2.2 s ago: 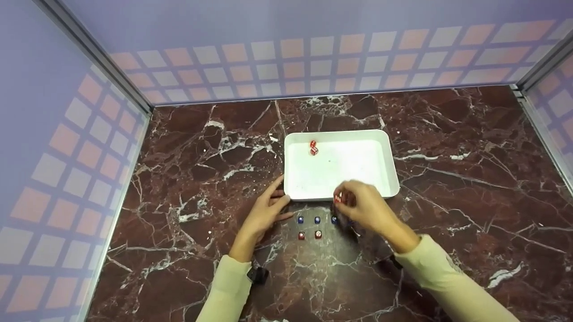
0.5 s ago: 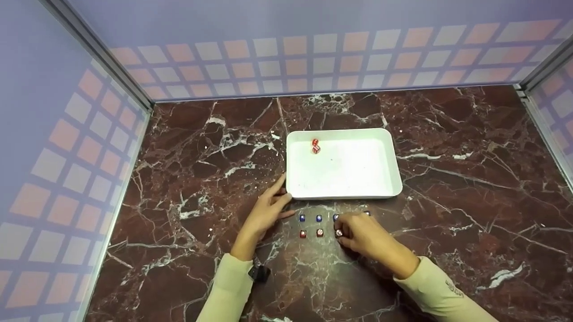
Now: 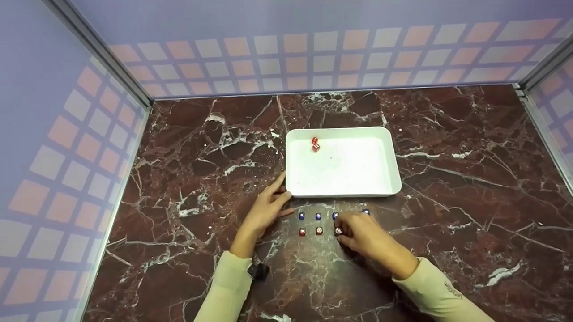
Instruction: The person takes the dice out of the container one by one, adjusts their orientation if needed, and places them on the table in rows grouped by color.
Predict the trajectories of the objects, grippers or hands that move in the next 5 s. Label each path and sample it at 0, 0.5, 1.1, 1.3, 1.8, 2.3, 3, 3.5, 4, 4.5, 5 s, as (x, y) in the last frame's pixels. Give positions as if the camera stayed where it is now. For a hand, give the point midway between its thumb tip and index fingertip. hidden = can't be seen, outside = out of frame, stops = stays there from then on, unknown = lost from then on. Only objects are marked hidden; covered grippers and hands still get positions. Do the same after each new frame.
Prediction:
right hand: (334, 229) (333, 225) (324, 180) (321, 172) (314, 160) (313, 147) (316, 151) stops

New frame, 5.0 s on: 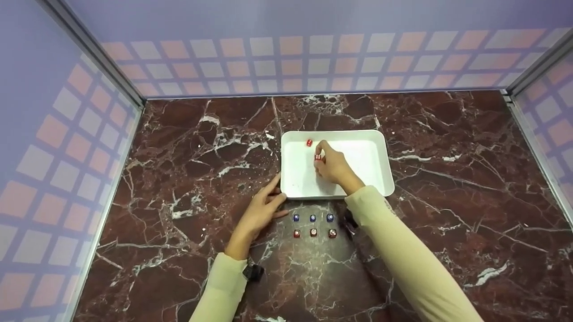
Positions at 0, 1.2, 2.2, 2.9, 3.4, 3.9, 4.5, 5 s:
red die with white pips: (318, 157) (354, 217) (350, 231) stops
right hand: (313, 154) (351, 215) (346, 229) (343, 228) (334, 191) (317, 172) (307, 144) (305, 140)

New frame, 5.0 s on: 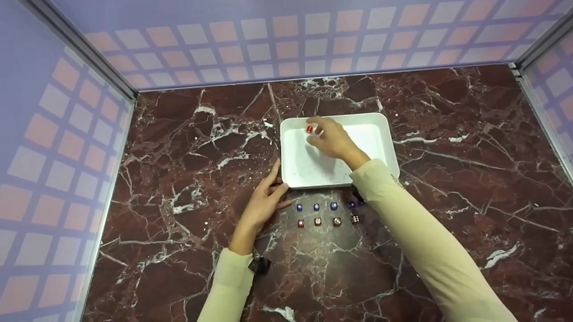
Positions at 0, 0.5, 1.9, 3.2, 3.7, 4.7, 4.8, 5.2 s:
red die with white pips: (309, 129) (309, 129) (315, 152) (316, 153) (327, 152) (366, 201) (368, 205) (371, 216)
right hand: (305, 127) (310, 131) (313, 152) (313, 153) (322, 151) (362, 199) (364, 204) (367, 215)

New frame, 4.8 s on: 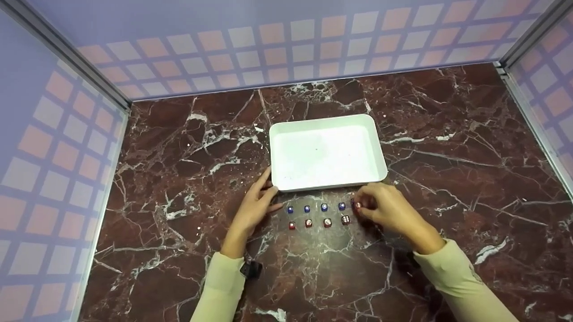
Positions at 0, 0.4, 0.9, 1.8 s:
red die with white pips: (357, 205) (361, 215) stops
right hand: (354, 204) (357, 215) stops

